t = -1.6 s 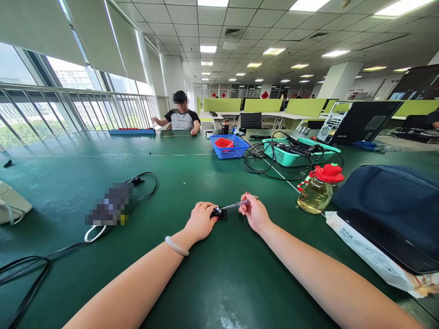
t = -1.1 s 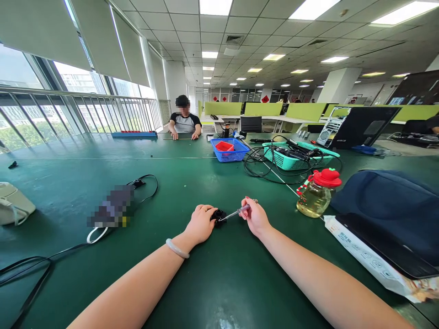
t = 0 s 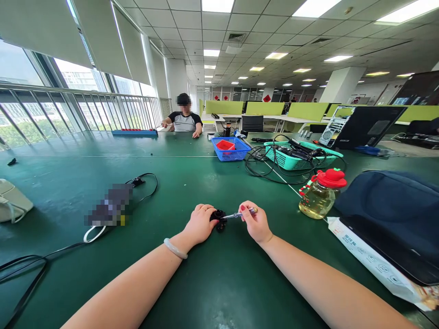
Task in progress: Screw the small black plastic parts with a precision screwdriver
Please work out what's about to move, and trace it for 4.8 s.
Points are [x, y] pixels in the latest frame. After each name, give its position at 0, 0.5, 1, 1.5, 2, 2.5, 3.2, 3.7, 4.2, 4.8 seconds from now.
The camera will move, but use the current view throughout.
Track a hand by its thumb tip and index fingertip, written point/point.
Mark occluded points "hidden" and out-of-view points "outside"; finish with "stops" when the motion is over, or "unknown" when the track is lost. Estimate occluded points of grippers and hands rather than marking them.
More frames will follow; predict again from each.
precision screwdriver: [240, 214] [239, 217] [235, 214] [232, 222] [232, 223] [231, 222] [231, 218] [237, 213] [235, 210] [240, 209]
right hand: [242, 205]/[241, 216] [238, 213]/[237, 221] [229, 214]/[230, 217] [230, 222]/[227, 224] [229, 224]/[227, 227] [227, 221]/[226, 226] [228, 217]/[225, 214] [235, 214]/[235, 202] [232, 211]/[233, 194] [238, 209]/[241, 195]

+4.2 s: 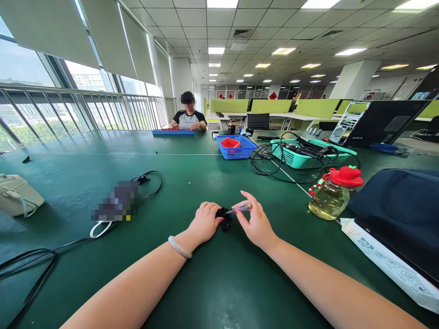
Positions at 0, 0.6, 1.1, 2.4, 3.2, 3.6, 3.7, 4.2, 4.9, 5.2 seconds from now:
left hand: [222, 217]/[223, 212] [221, 217]/[220, 210] [220, 216]/[224, 206] [220, 215]/[224, 205] [220, 214]/[223, 205] [221, 216]/[223, 206] [221, 216]/[223, 206] [221, 214]/[224, 204] [214, 206]/[219, 198] [211, 208]/[212, 202]
right hand: [237, 209]/[239, 192] [243, 207]/[247, 193] [241, 207]/[243, 193] [245, 205]/[248, 193] [242, 207]/[243, 195] [242, 207]/[243, 196] [242, 208]/[242, 196] [241, 208]/[241, 197] [246, 207]/[249, 195] [244, 205]/[246, 194]

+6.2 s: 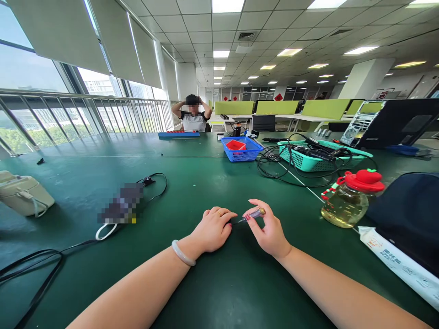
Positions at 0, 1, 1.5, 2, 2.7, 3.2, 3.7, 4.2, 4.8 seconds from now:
small black plastic parts: [230, 222] [231, 224] [232, 223] [230, 229] [229, 225] [228, 222] [225, 222] [153, 249] [112, 252]
left hand: [232, 224]/[238, 217] [238, 230]/[237, 221] [236, 226]/[237, 222] [239, 237]/[237, 224] [230, 224]/[237, 220] [230, 226]/[235, 217] [229, 225]/[231, 217] [156, 252]/[165, 237] [101, 258]/[107, 243]

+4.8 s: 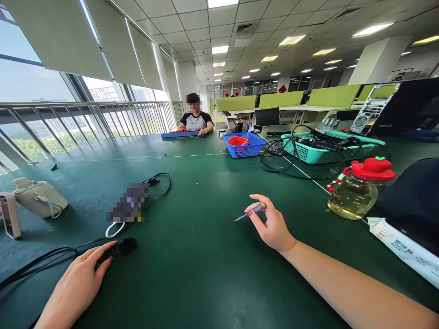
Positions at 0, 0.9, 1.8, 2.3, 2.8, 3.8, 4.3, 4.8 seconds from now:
small black plastic parts: [120, 249] [124, 241] [115, 243] [114, 246] [117, 246] [120, 247] [117, 249] [113, 252]
left hand: [110, 254]/[115, 241] [125, 242]/[129, 232] [123, 240]/[121, 229] [105, 236]/[113, 226] [109, 240]/[119, 232] [116, 242]/[121, 235] unknown

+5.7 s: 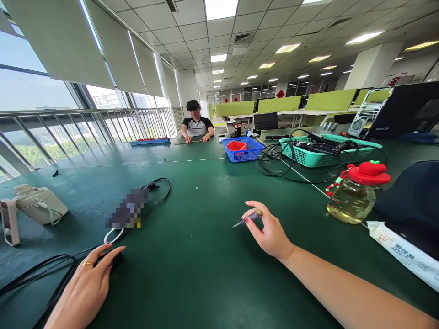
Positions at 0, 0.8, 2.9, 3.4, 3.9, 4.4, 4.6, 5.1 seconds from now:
precision screwdriver: [248, 218] [248, 218] [249, 218] [248, 221] [248, 224] [247, 232] [241, 235] [237, 237]
small black plastic parts: [115, 260] [117, 257] hidden [191, 231] [229, 216] stops
right hand: [248, 217]/[245, 204] [248, 218]/[245, 205] [248, 217]/[245, 205] [248, 220]/[243, 208] [247, 224]/[238, 215] [245, 232]/[235, 229] [244, 238]/[233, 241] [241, 241]/[231, 245]

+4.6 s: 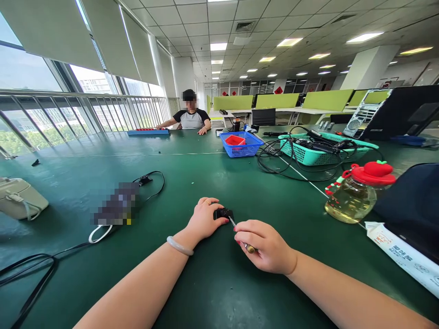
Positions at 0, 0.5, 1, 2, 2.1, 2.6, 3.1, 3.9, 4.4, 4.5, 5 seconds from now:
precision screwdriver: [241, 236] [237, 238] [237, 237] [236, 236] [236, 236] [235, 239] [236, 240] [235, 244] [239, 237] [240, 235] [242, 229]
right hand: [243, 239]/[233, 243] [240, 242]/[230, 246] [240, 240]/[228, 243] [238, 240]/[225, 239] [239, 240]/[225, 239] [238, 243]/[228, 245] [239, 244]/[228, 246] [239, 248]/[229, 250] [239, 240]/[229, 239] [240, 239]/[230, 239] [239, 227]/[235, 226]

